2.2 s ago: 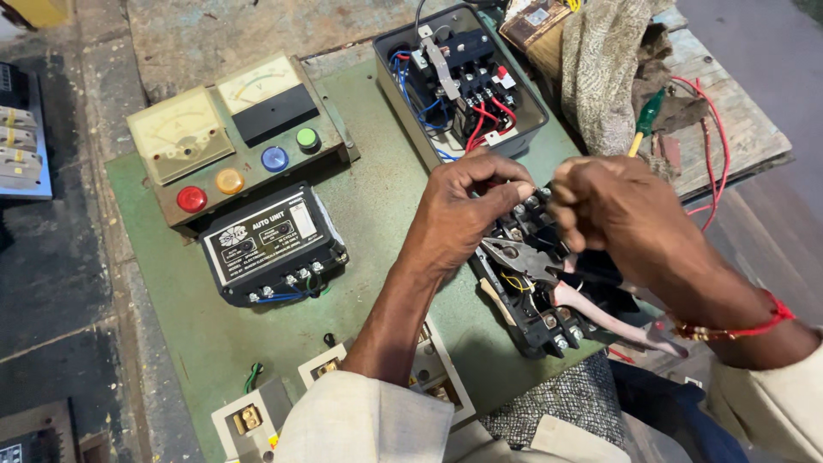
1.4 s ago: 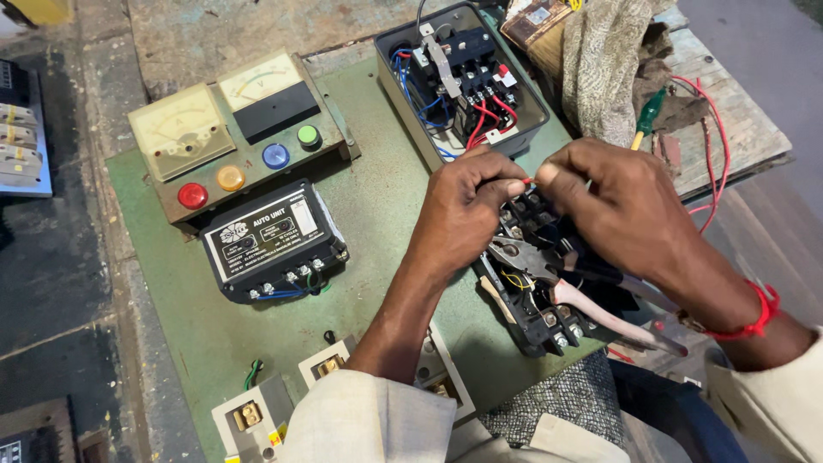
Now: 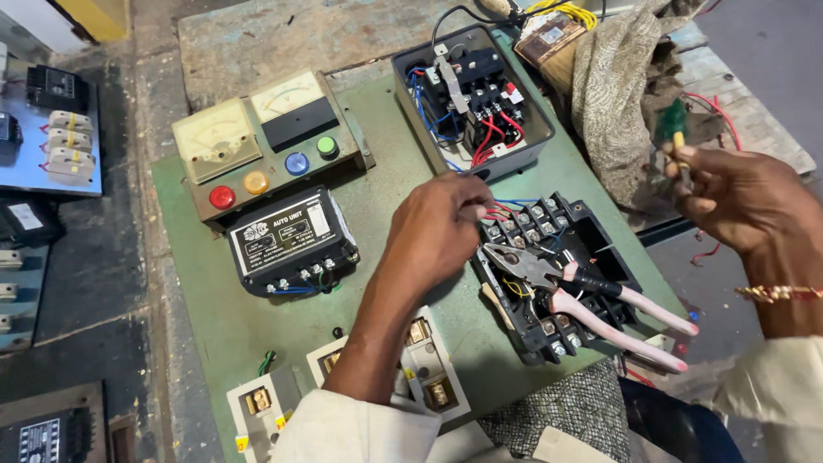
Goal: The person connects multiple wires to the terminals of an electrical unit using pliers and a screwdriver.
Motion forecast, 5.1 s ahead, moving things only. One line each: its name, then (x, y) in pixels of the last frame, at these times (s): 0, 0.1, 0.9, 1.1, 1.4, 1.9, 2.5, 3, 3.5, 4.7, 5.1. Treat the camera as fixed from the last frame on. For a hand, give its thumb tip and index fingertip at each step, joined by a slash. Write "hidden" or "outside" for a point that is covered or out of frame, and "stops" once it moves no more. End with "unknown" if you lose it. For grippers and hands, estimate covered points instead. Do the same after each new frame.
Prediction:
green-handled screwdriver with yellow shaft: (678, 139) (694, 128) (604, 142) (593, 158) (603, 154) (594, 157) (601, 166) (587, 152) (555, 158) (561, 179) (556, 189)
red wire: (492, 212) (493, 212) (470, 192) (470, 195) (468, 198) (466, 191) (471, 201) (471, 203) (470, 200) stops
left hand: (470, 212)/(488, 202) (474, 211)/(486, 201) (484, 200)/(470, 217) (483, 204)/(472, 221) (475, 205)/(468, 224) (474, 203)/(467, 224) (478, 208)/(472, 228) (479, 211)/(476, 230) (480, 211)/(477, 228) stops
right hand: (684, 154)/(677, 159) (695, 156)/(690, 153) (621, 96)/(597, 102) (634, 84)/(608, 101) (658, 88)/(637, 107) (648, 103)/(626, 123) (656, 108)/(637, 130) (683, 93)/(634, 128) (661, 134)/(594, 156) (600, 96)/(619, 132) (578, 174)/(615, 123)

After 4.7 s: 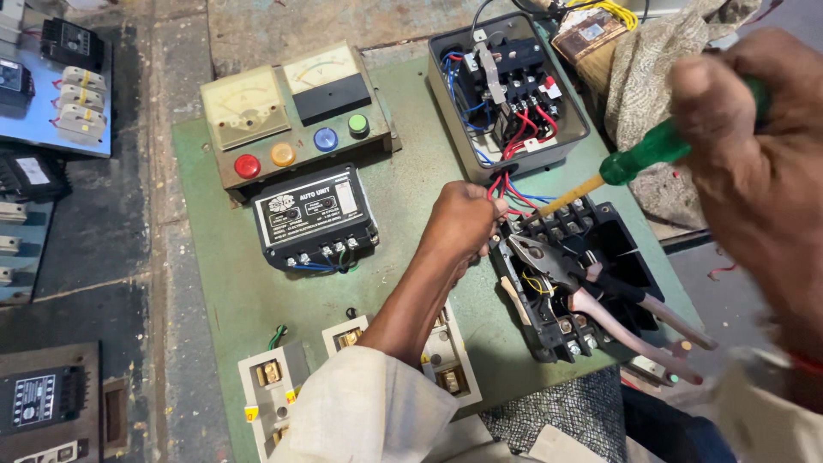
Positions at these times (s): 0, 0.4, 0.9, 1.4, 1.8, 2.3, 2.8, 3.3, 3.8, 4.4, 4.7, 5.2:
green-handled screwdriver with yellow shaft: (617, 170) (610, 180) (620, 188) (644, 201) (654, 202) (650, 202) (641, 200) (640, 197) (639, 197) (630, 182) (629, 179) (628, 174)
right hand: (669, 86)/(676, 128) (630, 167)/(674, 118) (641, 191)/(680, 138) (675, 207)/(685, 206) (682, 195)/(718, 172) (688, 207)/(722, 171) (669, 200)/(716, 141) (669, 193)/(710, 132) (664, 191)/(708, 138) (664, 182)/(699, 110) (647, 174)/(699, 85) (658, 158)/(708, 82)

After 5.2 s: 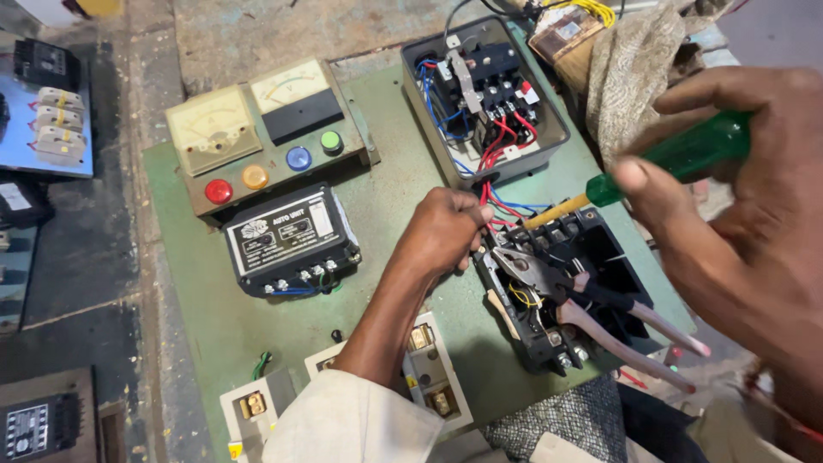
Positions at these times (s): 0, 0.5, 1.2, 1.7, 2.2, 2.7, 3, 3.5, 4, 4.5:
green-handled screwdriver with yellow shaft: (602, 190) (575, 193) (567, 190) (597, 180) (595, 179) (573, 189) (553, 182) (554, 187) (613, 164) (585, 187)
left hand: (493, 206)/(483, 232) (491, 203)/(485, 226) (490, 202)/(482, 225) (490, 212)/(474, 220) (493, 215)/(472, 228) (491, 215)/(477, 222) (488, 213)/(479, 217) (535, 213)/(541, 197) (536, 213)/(544, 209) (517, 221)/(545, 204)
right hand: (631, 174)/(679, 92) (573, 167)/(623, 94) (578, 157)/(627, 99) (628, 154)/(664, 83) (625, 155)/(658, 84) (597, 175)/(606, 76) (545, 141)/(577, 63) (558, 143)/(566, 84) (679, 27)/(647, 142) (629, 65)/(633, 158)

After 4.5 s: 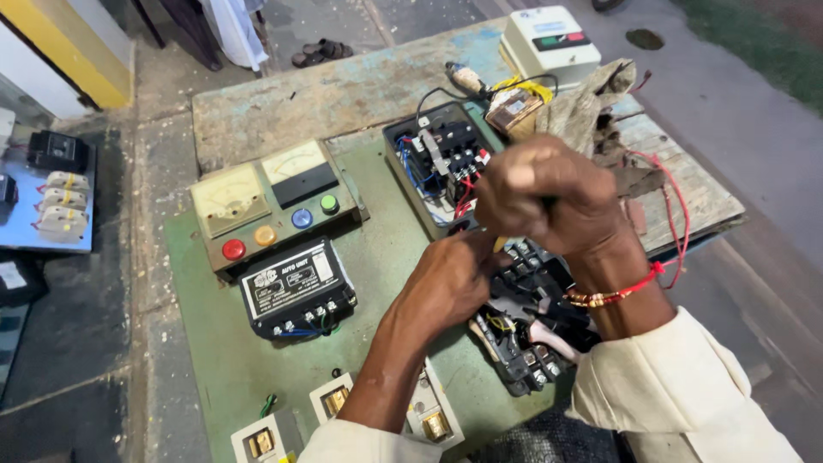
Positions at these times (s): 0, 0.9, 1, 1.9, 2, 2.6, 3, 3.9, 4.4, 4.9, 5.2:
green-handled screwdriver with yellow shaft: (512, 221) (491, 231) (492, 231) (500, 220) (507, 226) (505, 228) (498, 234) (488, 232) (548, 240) (592, 245) (597, 249)
red wire: hidden hidden hidden hidden hidden hidden hidden (449, 246) (456, 246) (474, 237) (473, 237)
left hand: (483, 261)/(503, 247) (490, 257)/(493, 256) (489, 262)/(491, 262) (471, 247)/(479, 235) (487, 252)/(493, 237) (483, 254)/(493, 253) (487, 263)/(495, 256) (452, 250)/(458, 243) (452, 250)/(455, 256) (468, 247)/(466, 252) (470, 240)/(458, 251)
right hand: (521, 148)/(541, 202) (505, 139)/(515, 189) (502, 149)/(521, 193) (529, 111)/(529, 174) (549, 110)/(537, 174) (545, 125)/(540, 180) (516, 145)/(544, 203) (506, 121)/(510, 177) (520, 212)/(521, 215) (489, 262)/(484, 244) (492, 252)/(495, 239)

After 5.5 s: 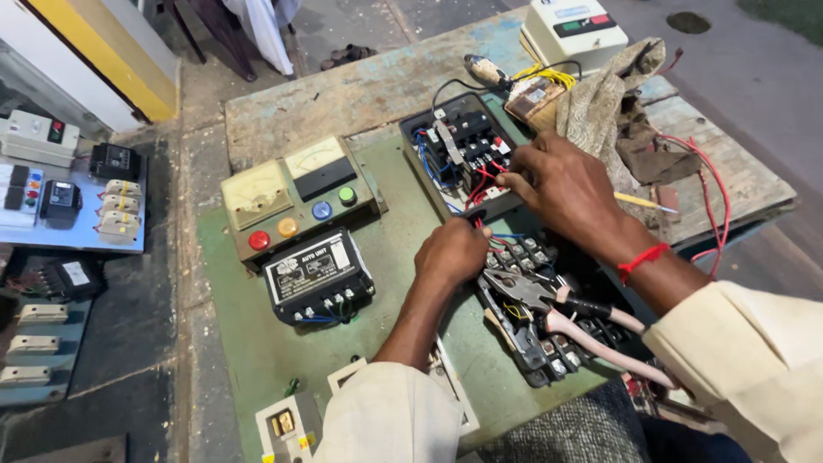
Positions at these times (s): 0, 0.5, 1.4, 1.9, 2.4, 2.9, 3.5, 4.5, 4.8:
green-handled screwdriver with yellow shaft: (620, 197) (619, 162) (705, 292) (756, 258) (789, 369) (770, 399) (641, 259) (578, 234) (559, 245)
pink-handled pliers: (566, 313) (566, 313) (578, 321) (636, 239) (612, 220) stops
red wire: (480, 225) (482, 226) (487, 242) (482, 253) stops
green panel board with mounted electrical units: (395, 287) (395, 287) (395, 287) (395, 287) (398, 292) (404, 304) stops
left hand: (490, 232)/(471, 243) (493, 232)/(475, 258) (500, 254)/(484, 261) (514, 290)/(499, 246) (492, 302)/(503, 247) (486, 328)/(498, 272) (492, 306)/(512, 273) (494, 314)/(509, 274) (493, 312)/(515, 277)
right hand: (502, 182)/(520, 171) (503, 186)/(523, 166) (559, 347)/(554, 287) (609, 237)/(623, 208) (635, 304)/(642, 269) (624, 336)/(622, 287) (783, 153)/(725, 205) (659, 135)/(639, 185) (620, 138)/(631, 209)

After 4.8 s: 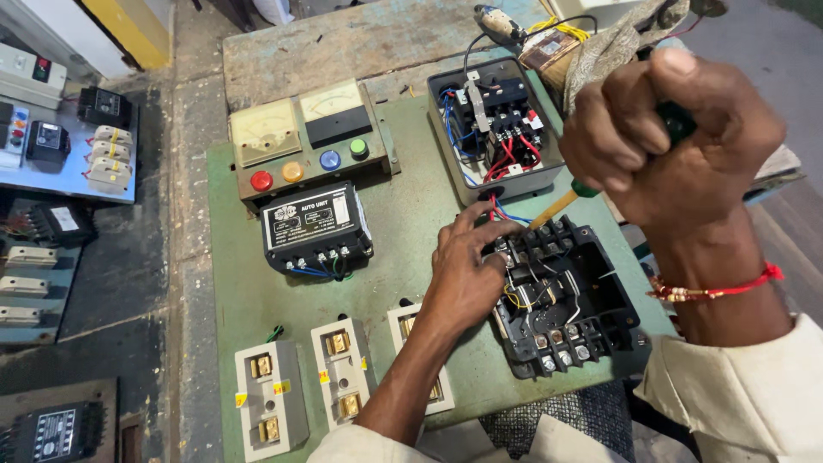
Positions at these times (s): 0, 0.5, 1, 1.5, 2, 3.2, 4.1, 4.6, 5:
green-handled screwdriver with yellow shaft: (585, 185) (574, 165) (534, 184) (585, 181) (572, 165) (585, 164) (573, 173) (554, 163) (537, 163)
left hand: (496, 266)/(521, 232) (494, 259)/(503, 216) (497, 262)/(486, 216) (500, 263)/(502, 221) (505, 262)/(514, 221) (489, 234)/(503, 212) (484, 237)/(503, 233) (487, 242)/(495, 235) (484, 244)/(491, 235)
right hand: (675, 61)/(670, 149) (657, 69)/(620, 117) (584, 67)/(584, 145) (714, 83)/(641, 144) (660, 52)/(621, 125) (645, 66)/(594, 134) (664, 55)/(618, 148) (656, 42)/(596, 156) (609, 48)/(566, 151)

